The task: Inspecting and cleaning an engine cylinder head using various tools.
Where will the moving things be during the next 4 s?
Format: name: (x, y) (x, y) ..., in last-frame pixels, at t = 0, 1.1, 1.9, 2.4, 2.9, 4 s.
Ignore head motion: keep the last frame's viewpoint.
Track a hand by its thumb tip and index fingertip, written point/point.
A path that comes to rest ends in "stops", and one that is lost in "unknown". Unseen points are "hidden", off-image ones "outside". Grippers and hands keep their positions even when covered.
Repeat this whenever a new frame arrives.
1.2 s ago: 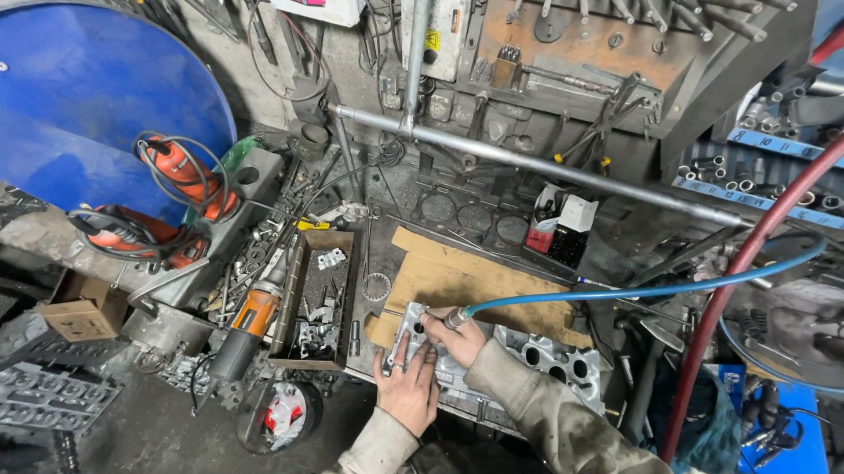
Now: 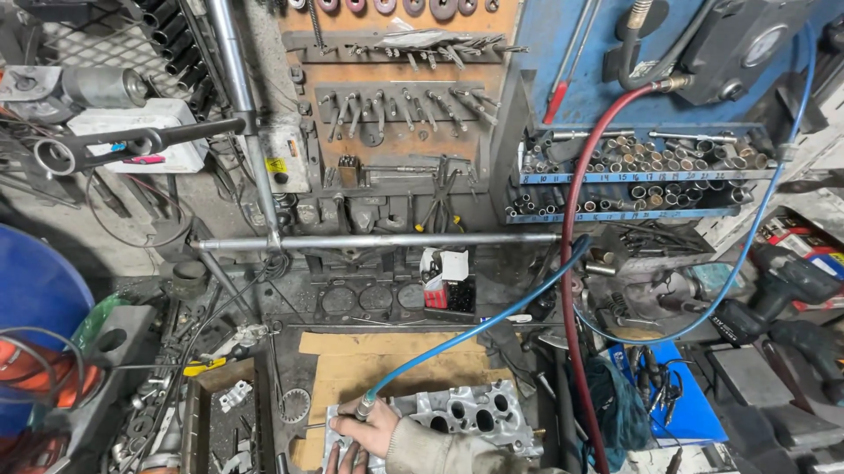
metal air blow gun with blue hose: (363, 409) (339, 405) (311, 420) (371, 461) hidden outside
left hand: (357, 465)/(359, 449) (351, 469)/(336, 449) (291, 446)/(288, 416) (373, 441)/(368, 432) (717, 263)/(741, 245) (746, 68)/(781, 30)
right hand: (334, 425)/(340, 429) (315, 412)/(326, 427) (304, 428)/(308, 409) (360, 446)/(354, 436) (748, 318)/(780, 271) (733, 105)/(739, 105)

